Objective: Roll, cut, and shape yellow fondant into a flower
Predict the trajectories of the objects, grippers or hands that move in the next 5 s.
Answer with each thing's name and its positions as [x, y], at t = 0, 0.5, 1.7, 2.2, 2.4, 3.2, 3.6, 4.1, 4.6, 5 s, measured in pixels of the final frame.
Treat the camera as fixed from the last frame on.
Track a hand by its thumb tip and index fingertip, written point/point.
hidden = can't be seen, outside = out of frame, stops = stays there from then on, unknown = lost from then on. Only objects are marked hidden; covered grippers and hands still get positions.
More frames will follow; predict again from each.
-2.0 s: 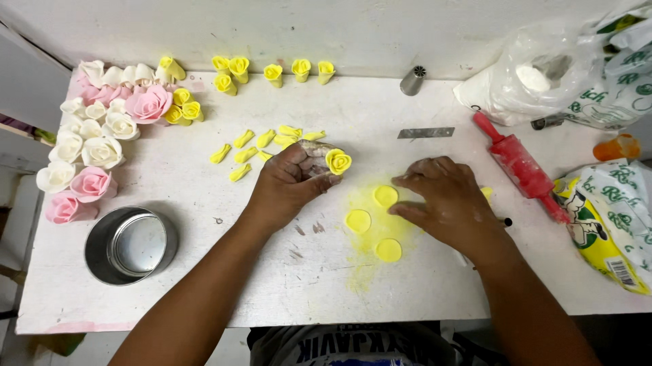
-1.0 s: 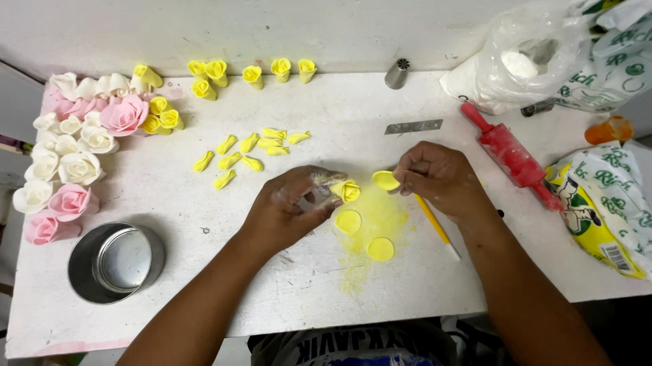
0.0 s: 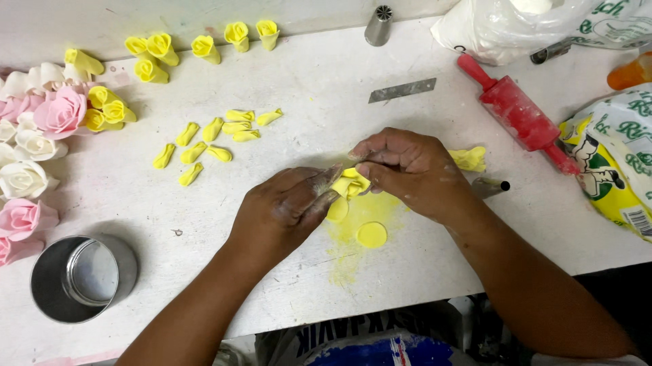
yellow fondant rose: [348, 186] [349, 185] [337, 162] [336, 171] [335, 172] [337, 181] [341, 182] [336, 168] [338, 177] [353, 193]
left hand: [331, 191]/[337, 174] [332, 195]/[326, 185] [338, 186]/[332, 168] [338, 189]/[331, 162] [338, 193]/[334, 164] [338, 201]/[339, 176] [339, 200]/[338, 169] [334, 189]/[330, 165] [335, 192]/[325, 170] [345, 201]/[339, 180]
right hand: [364, 169]/[355, 158] [365, 168]/[356, 146] [356, 163]/[351, 157] [353, 165]/[343, 164] [351, 166]/[339, 170] [350, 179]/[335, 180] [349, 172]/[333, 179] [350, 169]/[335, 175] [374, 151]/[364, 153] [372, 181]/[375, 178]

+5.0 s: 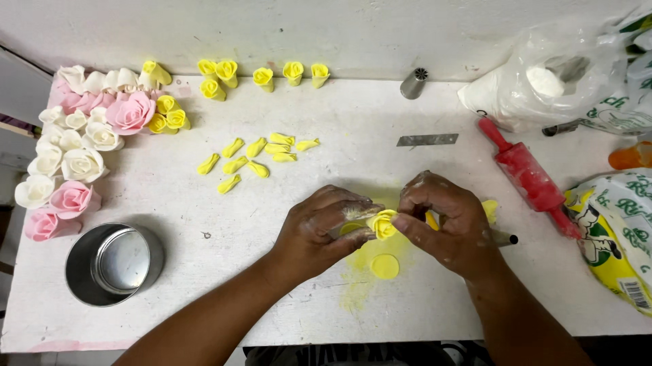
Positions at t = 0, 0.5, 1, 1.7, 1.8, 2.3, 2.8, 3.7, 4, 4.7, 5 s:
yellow fondant rose: [383, 224] [385, 223] [384, 221] [376, 211] [368, 204] [367, 206] [357, 196] [323, 168] [334, 181] [367, 215] [366, 218]
round yellow fondant petal: [351, 231] [351, 231] [351, 231] [351, 231] [351, 231] [351, 231] [351, 231] [349, 240] [355, 222] [381, 217] [381, 221]
left hand: [375, 230]/[373, 210] [375, 230]/[374, 209] [374, 228]/[371, 206] [371, 225]/[367, 202] [366, 224]/[360, 199] [369, 228]/[360, 199] [358, 223]/[350, 197] [327, 190]/[316, 161] [332, 203]/[320, 174] [354, 222]/[355, 202] [357, 220]/[359, 205]
right hand: [400, 216]/[403, 214] [404, 210]/[405, 214] [408, 208]/[404, 210] [400, 207]/[399, 211] [410, 194]/[396, 195] [376, 216]/[360, 209] [375, 220]/[371, 216] [356, 243]/[357, 231] [366, 226]/[366, 214] [380, 200]/[375, 194] [380, 203]/[373, 200]

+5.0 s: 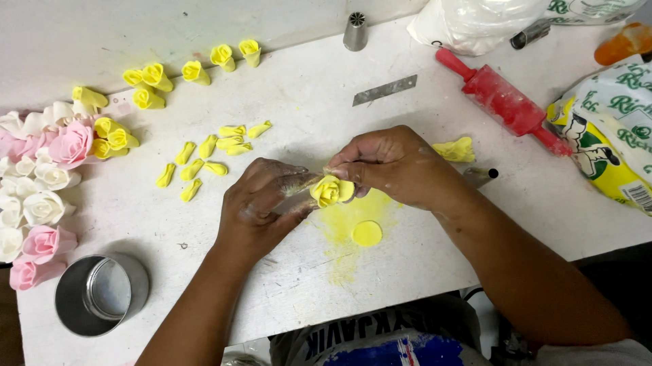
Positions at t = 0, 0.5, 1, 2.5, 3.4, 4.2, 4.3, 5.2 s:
yellow fondant rose: [326, 191] [329, 193] [320, 187] [309, 172] [327, 187] [315, 179] [315, 182] [333, 188]
left hand: [314, 196]/[312, 180] [313, 199]/[311, 181] [313, 205]/[306, 182] [330, 196]/[318, 176] [327, 206]/[320, 184] [327, 209]/[317, 184] [325, 205]/[312, 181] [334, 207]/[324, 182]
right hand: [338, 171]/[332, 170] [337, 174]/[330, 178] [351, 154]/[329, 147] [328, 175]/[323, 169] [333, 172]/[319, 183] [331, 182]/[319, 184] [332, 182]/[319, 183] [352, 173]/[355, 180]

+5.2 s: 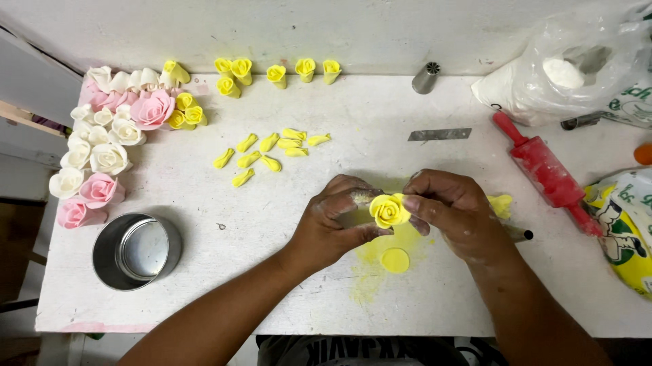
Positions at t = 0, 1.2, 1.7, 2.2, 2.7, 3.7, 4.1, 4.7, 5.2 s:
yellow fondant rose: [388, 210] [363, 199] [370, 196] [338, 169] [340, 174] [376, 203] [380, 206] [380, 211] [350, 183]
round yellow fondant petal: [395, 260] [395, 260] [395, 260] [395, 260] [393, 264] [397, 204] [400, 207] [400, 211] [376, 186]
left hand: [386, 228]/[382, 203] [376, 224]/[367, 193] [375, 222]/[367, 198] [348, 194]/[336, 167] [348, 198]/[339, 171] [370, 214]/[363, 188] [367, 211]/[364, 193] [370, 218]/[368, 199] [358, 207]/[353, 185]
right hand: [409, 201]/[409, 208] [384, 208]/[360, 203] [391, 202]/[370, 201] [401, 271]/[399, 242] [406, 264]/[406, 256] [396, 185]/[384, 167] [402, 187]/[386, 168] [403, 194]/[386, 168] [391, 200]/[385, 182]

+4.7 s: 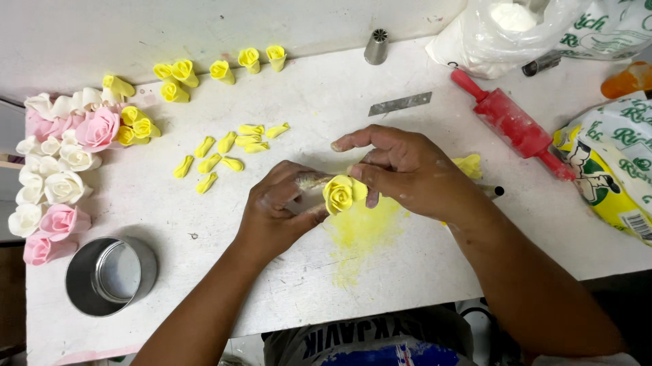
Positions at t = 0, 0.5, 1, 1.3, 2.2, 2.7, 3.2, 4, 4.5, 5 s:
yellow fondant rose: [341, 194] [310, 170] [322, 179] [323, 182] [322, 189] [324, 202] [317, 202] [312, 185] [338, 190] [335, 187]
round yellow fondant petal: [359, 190] [330, 170] hidden hidden hidden hidden hidden hidden hidden hidden
left hand: [334, 203]/[327, 184] [322, 193]/[313, 172] [330, 203]/[321, 181] [332, 205]/[322, 182] [333, 209]/[324, 182] [335, 218]/[329, 191] [336, 222]/[332, 195] [320, 203]/[302, 174] [333, 202]/[326, 180] [335, 202]/[324, 180]
right hand: [359, 172]/[340, 149] [351, 180]/[343, 163] [341, 189]/[340, 180] [338, 191]/[338, 180] [344, 186]/[328, 190] [339, 196]/[326, 198] [339, 194]/[319, 198] [366, 171]/[362, 181] [359, 188]/[362, 194] [361, 186]/[361, 195]

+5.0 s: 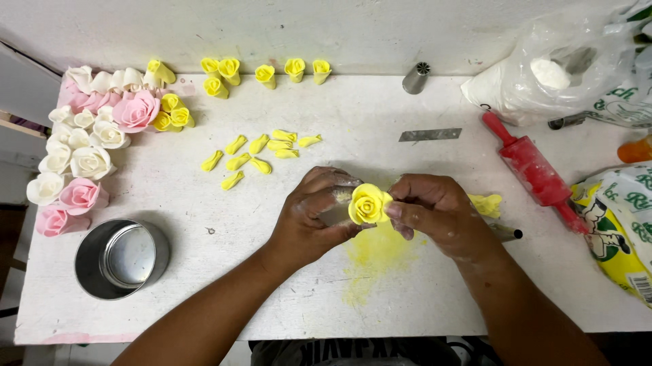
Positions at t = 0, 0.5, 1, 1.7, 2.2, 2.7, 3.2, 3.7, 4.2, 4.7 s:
yellow fondant rose: [369, 204] [361, 198] [361, 188] [367, 203] [368, 211] [372, 214] [362, 209] [369, 215] [365, 210] [365, 209]
left hand: [368, 219]/[360, 196] [360, 216]/[354, 192] [364, 211]/[359, 191] [362, 229]/[361, 204] [368, 236]/[365, 207] [365, 241]/[364, 210] [359, 233]/[355, 206] [363, 230]/[358, 209] [361, 225]/[355, 203] [363, 228]/[356, 195]
right hand: [393, 207]/[391, 215] [375, 214]/[382, 213] [372, 212]/[378, 212] [379, 217]/[350, 219] [380, 223]/[354, 223] [380, 223]/[354, 226] [371, 219]/[358, 222] [402, 189]/[397, 193] [404, 187]/[388, 178] [374, 209]/[352, 215]

